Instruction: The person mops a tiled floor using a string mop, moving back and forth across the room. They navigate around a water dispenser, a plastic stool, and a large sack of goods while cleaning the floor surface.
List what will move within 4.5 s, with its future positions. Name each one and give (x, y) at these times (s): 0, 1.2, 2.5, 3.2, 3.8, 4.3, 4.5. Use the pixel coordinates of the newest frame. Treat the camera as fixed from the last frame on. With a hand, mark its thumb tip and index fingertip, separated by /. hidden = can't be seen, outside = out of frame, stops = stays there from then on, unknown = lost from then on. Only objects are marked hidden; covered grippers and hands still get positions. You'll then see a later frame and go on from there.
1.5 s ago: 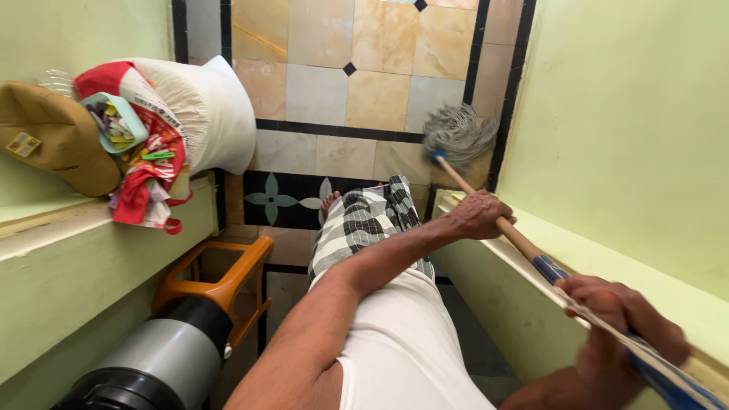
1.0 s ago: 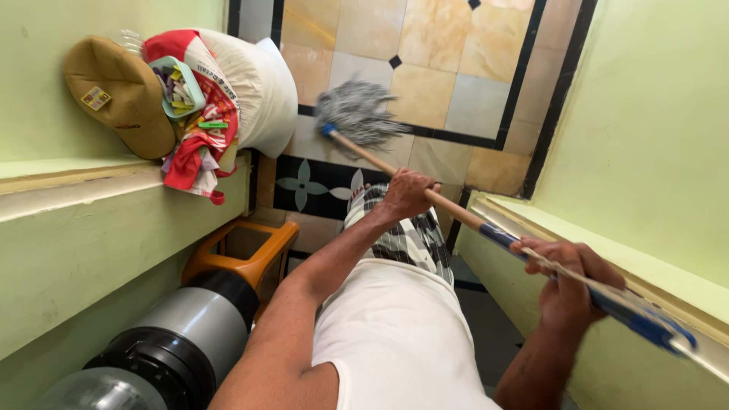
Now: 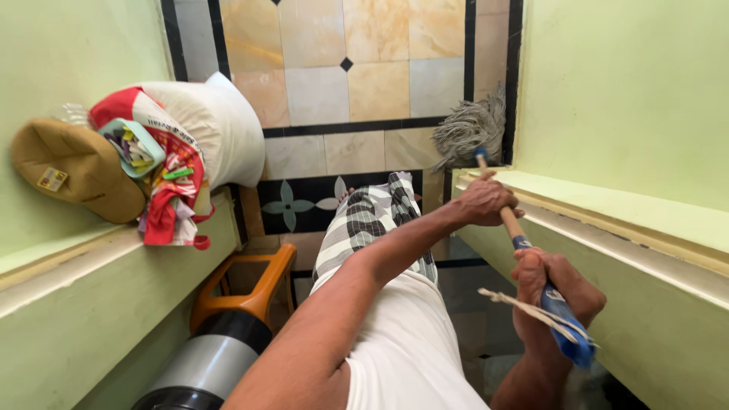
grey string mop with wooden and blue handle: (509, 220) (437, 27) (406, 17) outside outside outside outside
left hand: (521, 217)/(504, 217) (440, 25)/(426, 47) (388, 3)/(373, 21) outside outside outside outside
right hand: (534, 249)/(526, 261) outside/(523, 1) (410, 22)/(420, 32) outside/(242, 11) (158, 19)/(169, 18) outside outside

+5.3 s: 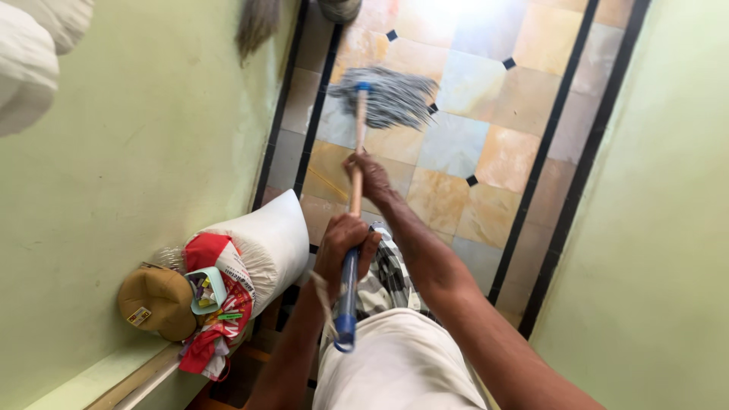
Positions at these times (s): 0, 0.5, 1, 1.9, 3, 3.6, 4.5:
grey string mop with wooden and blue handle: (357, 188) (295, 197) (372, 129) (388, 140) (431, 167) (480, 102) (434, 174)
left hand: (379, 234)/(365, 248) (293, 217)/(296, 226) (371, 139)/(365, 156) (419, 155)/(402, 171) (494, 150)/(471, 165) (513, 104)/(495, 122) (502, 158)/(486, 173)
right hand: (348, 158)/(346, 164) (289, 189)/(295, 189) (368, 120)/(374, 119) (374, 129)/(376, 131) (426, 151)/(430, 153) (458, 93)/(466, 95) (445, 148)/(453, 150)

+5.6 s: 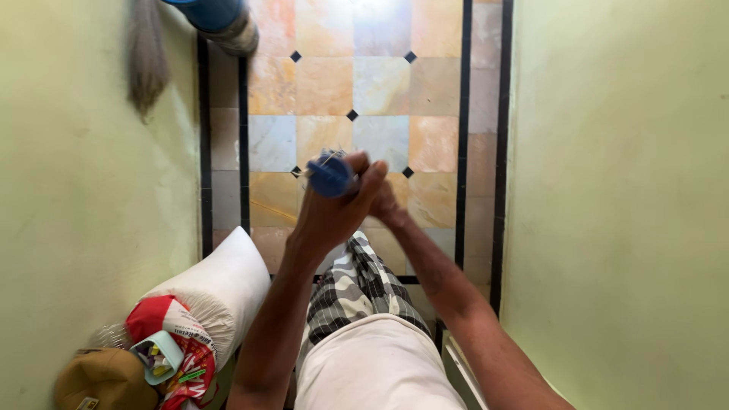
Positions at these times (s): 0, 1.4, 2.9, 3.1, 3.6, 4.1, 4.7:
grey string mop with wooden and blue handle: (333, 175) (278, 223) (400, 237) (389, 247) (207, 279) (237, 251) (370, 245)
left hand: (382, 168)/(363, 193) (302, 222)/(298, 236) (377, 248)/(369, 257) (365, 265)/(359, 273) (213, 291)/(211, 304) (215, 290)/(204, 306) (342, 272)/(331, 280)
right hand: (333, 188)/(331, 175) (316, 186)/(310, 195) (412, 223)/(417, 229) (402, 228)/(405, 234) (245, 235)/(251, 234) (251, 230)/(255, 230) (390, 222)/(394, 227)

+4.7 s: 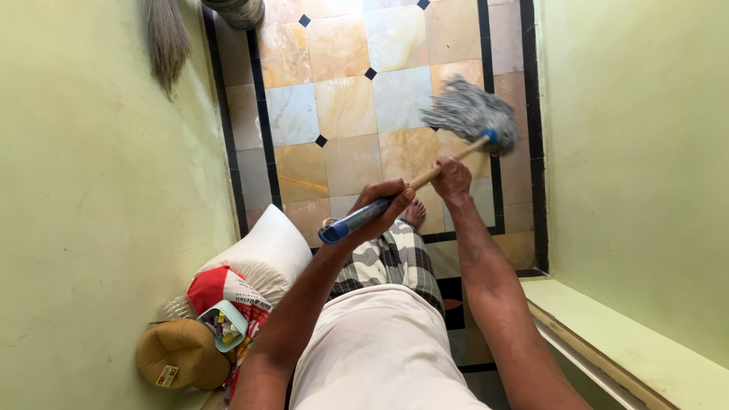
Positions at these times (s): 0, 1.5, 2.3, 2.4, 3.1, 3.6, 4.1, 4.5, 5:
grey string mop with wooden and blue handle: (424, 179) (273, 126) (338, 50) (335, 28) (348, 31) outside (386, 25) outside outside
left hand: (414, 192)/(402, 204) (246, 86)/(257, 110) outside outside outside outside outside outside outside
right hand: (433, 163)/(437, 167) (284, 146)/(281, 145) (322, 37)/(327, 41) (327, 45)/(323, 45) (354, 29)/(338, 38) outside (374, 66)/(385, 74) (399, 12)/(397, 17) (410, 9)/(420, 8)

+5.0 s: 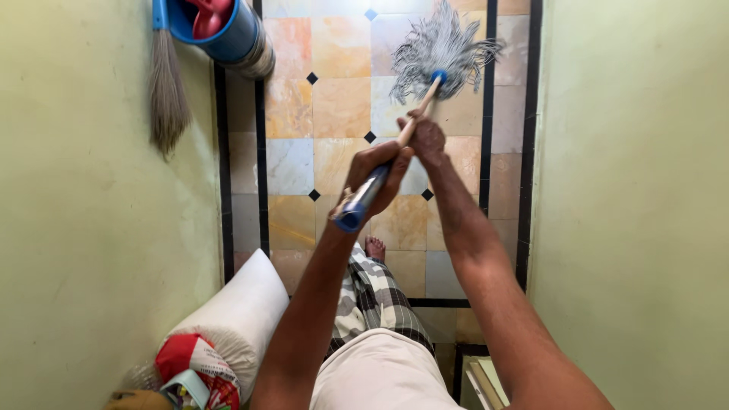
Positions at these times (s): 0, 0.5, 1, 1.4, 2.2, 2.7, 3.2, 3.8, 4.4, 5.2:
grey string mop with wooden and blue handle: (407, 133) (329, 206) (258, 330) (332, 342) (408, 332) (311, 312) (211, 345) (378, 274) (352, 300) (272, 347)
left hand: (406, 149)/(399, 160) (327, 230)/(324, 240) (253, 394)/(253, 370) (349, 381)/(351, 365) (393, 401)/(379, 401) (308, 406)/outside (208, 393)/(206, 399) (398, 310)/(395, 317) (327, 340)/(332, 346) (290, 372)/(272, 380)
right hand: (396, 121)/(407, 116) (321, 195)/(331, 195) (284, 272)/(290, 272) (363, 303)/(345, 280) (422, 289)/(425, 292) (317, 254)/(319, 257) (242, 282)/(246, 277) (411, 246)/(416, 252) (369, 263)/(371, 272) (265, 286)/(268, 283)

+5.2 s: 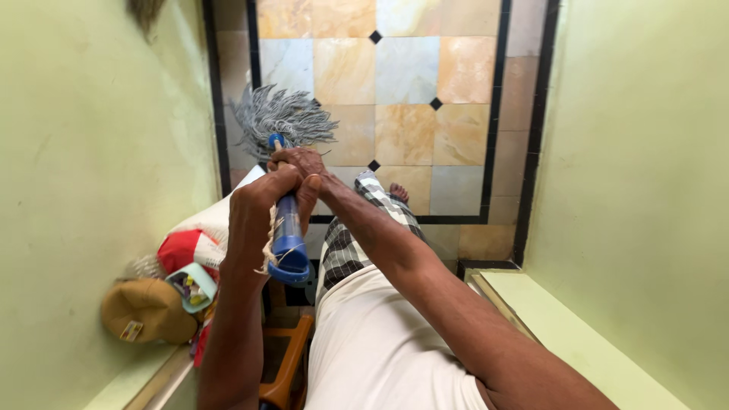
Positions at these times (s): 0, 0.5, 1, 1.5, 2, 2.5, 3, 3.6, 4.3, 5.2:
grey string mop with wooden and blue handle: (286, 205) (449, 110) (425, 120) (237, 109) (233, 107) (329, 30) (433, 58) (547, 29) outside outside
left hand: (318, 178)/(296, 194) (478, 138)/(452, 150) (435, 142)/(428, 156) (231, 31)/(220, 44) (209, 34)/(192, 68) (329, 28)/(309, 43) (440, 72)/(418, 75) (615, 38)/(601, 41) outside outside
right hand: (272, 165)/(274, 164) (437, 100)/(441, 101) (425, 101)/(425, 107) (241, 95)/(243, 100) (238, 80)/(237, 83) (333, 30)/(336, 29) (429, 58)/(431, 56) (515, 23)/(516, 31) (590, 15)/(588, 30) outside

